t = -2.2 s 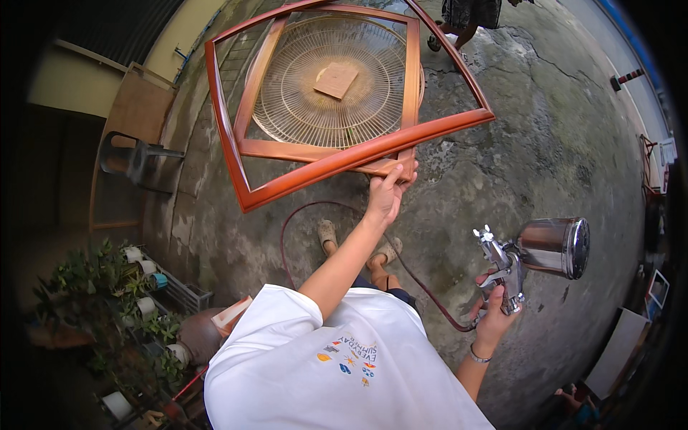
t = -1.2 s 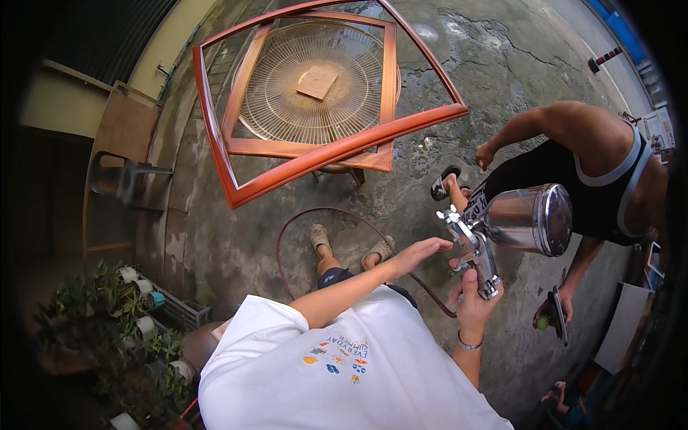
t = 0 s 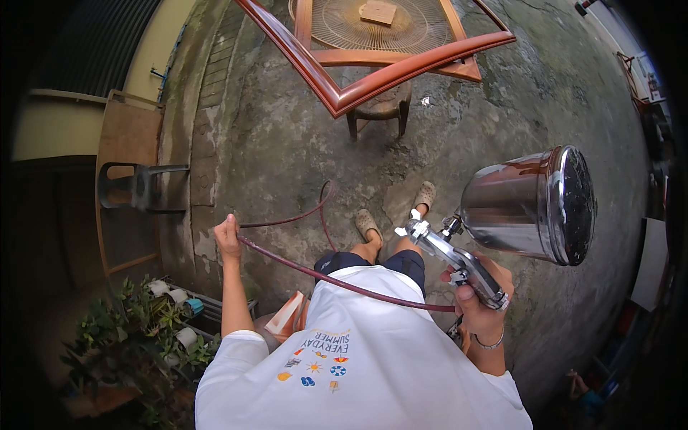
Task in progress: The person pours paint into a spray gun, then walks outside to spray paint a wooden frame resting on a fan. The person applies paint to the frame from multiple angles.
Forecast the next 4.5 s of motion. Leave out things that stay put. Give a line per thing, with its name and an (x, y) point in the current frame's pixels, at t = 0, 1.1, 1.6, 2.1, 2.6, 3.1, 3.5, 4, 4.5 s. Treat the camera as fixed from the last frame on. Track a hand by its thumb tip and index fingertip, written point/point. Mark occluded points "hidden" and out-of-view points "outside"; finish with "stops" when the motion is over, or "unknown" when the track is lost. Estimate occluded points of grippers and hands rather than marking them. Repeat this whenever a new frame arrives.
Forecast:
metal spray gun with paint cup: (489, 228) (571, 81) (586, 83) (599, 96) (583, 94) (447, 170) (375, 215) (375, 192) (373, 185)
dark red air hose: (312, 274) (474, 166) (476, 161) (458, 201) (453, 204) (319, 182) (316, 196) (325, 185) (326, 178)
left hand: (229, 214)/(234, 232) (347, 196)/(329, 217) (367, 190)/(362, 211) (372, 224)/(370, 232) (378, 195)/(382, 202) (410, 207)/(423, 208) (366, 236)/(374, 236) (344, 221)/(350, 219) (343, 214)/(350, 212)
right hand: (456, 281)/(460, 269) (560, 90)/(554, 97) (580, 90)/(570, 92) (592, 105)/(581, 107) (572, 114)/(560, 112) (428, 218)/(429, 201) (382, 242)/(372, 234) (375, 215)/(370, 210) (373, 208)/(368, 203)

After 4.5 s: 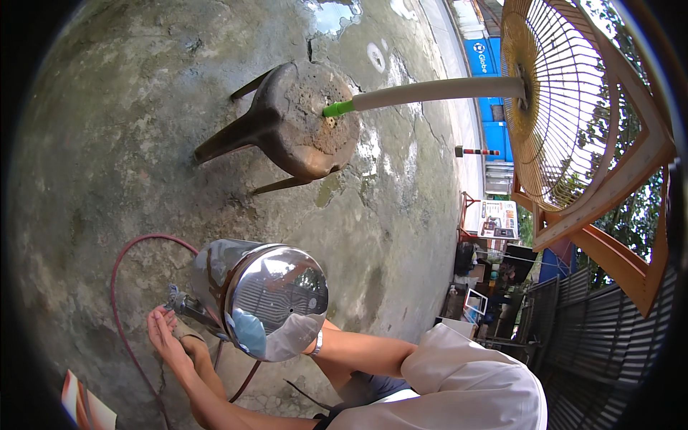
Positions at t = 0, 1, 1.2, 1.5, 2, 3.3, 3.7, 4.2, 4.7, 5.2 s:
metal spray gun with paint cup: (247, 299) (257, 292) (258, 289) (258, 286) (266, 283) (277, 295) outside (609, 316) (584, 354) (583, 328)
dark red air hose: (145, 236) (146, 232) (146, 230) (146, 229) (145, 228) (142, 234) (182, 326) outside hidden hidden
left hand: (154, 313)/(164, 308) (156, 305)/(167, 303) (155, 305)/(166, 302) (156, 302)/(168, 299) (157, 299)/(169, 297) (215, 315)/(225, 311) (319, 397)/(313, 401) (304, 423)/outside unknown
right hand: (244, 345)/(237, 336) (250, 344)/(238, 331) (251, 341)/(238, 329) (248, 335)/(234, 323) (248, 329)/(231, 314) (261, 353)/(254, 342) outside (592, 359)/(597, 346) (576, 394)/(559, 396) (576, 368)/(562, 368)

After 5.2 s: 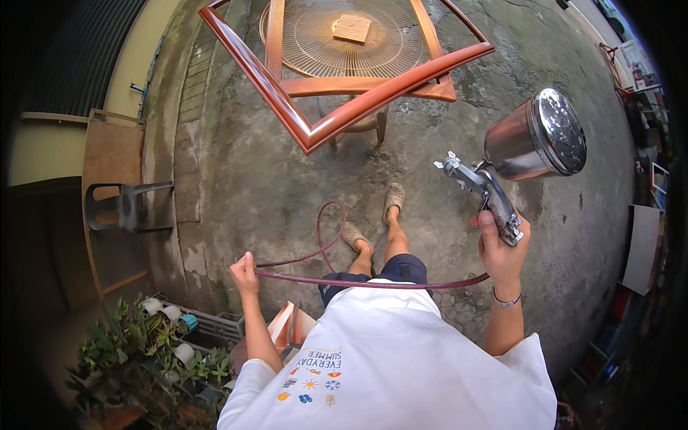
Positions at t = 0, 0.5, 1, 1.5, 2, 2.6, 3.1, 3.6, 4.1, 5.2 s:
metal spray gun with paint cup: (510, 161) (547, 84) (574, 83) (560, 94) (566, 81) (529, 151) (471, 198) (534, 89) (572, 68) (579, 64)
dark red air hose: (339, 284) (420, 204) (443, 180) (436, 212) (443, 187) (373, 256) (325, 265) (392, 235) (450, 182) (419, 187)
left hand: (247, 252)/(251, 269) (298, 226)/(291, 244) (330, 213)/(323, 232) (312, 212)/(304, 232) (322, 212)/(313, 232) (274, 222)/(268, 241) (255, 230)/(253, 247) (287, 221)/(280, 240) (333, 209)/(325, 228) (336, 215)/(338, 218)
right hand: (478, 212)/(480, 212) (533, 103)/(529, 110) (559, 91)/(555, 94) (557, 116)/(548, 120) (553, 94)/(548, 102) (505, 196)/(506, 205) (432, 274)/(440, 260) (519, 123)/(517, 136) (558, 82)/(554, 95) (572, 83)/(563, 89)

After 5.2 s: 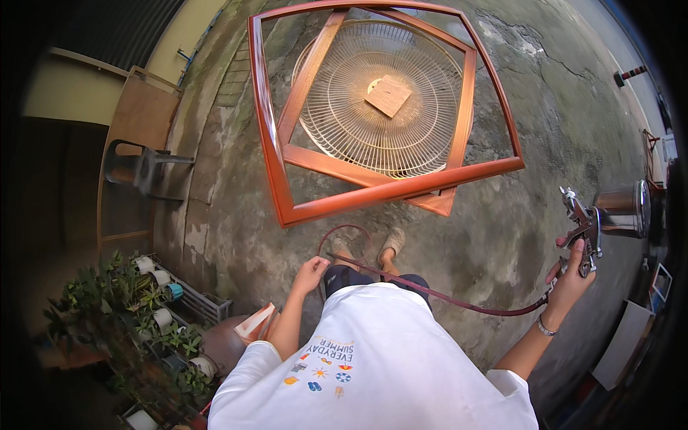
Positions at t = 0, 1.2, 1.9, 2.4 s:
metal spray gun with paint cup: (600, 218) (423, 296) (624, 218) (588, 212)
dark red air hose: (398, 278) (295, 274) (419, 277) (425, 291)
left hand: (327, 262)/(329, 263) (361, 326)/(381, 314) (332, 253)/(324, 252) (328, 239)/(315, 250)
right hand: (581, 239)/(571, 236) (349, 319)/(376, 299) (600, 238)/(594, 238) (572, 241)/(565, 240)

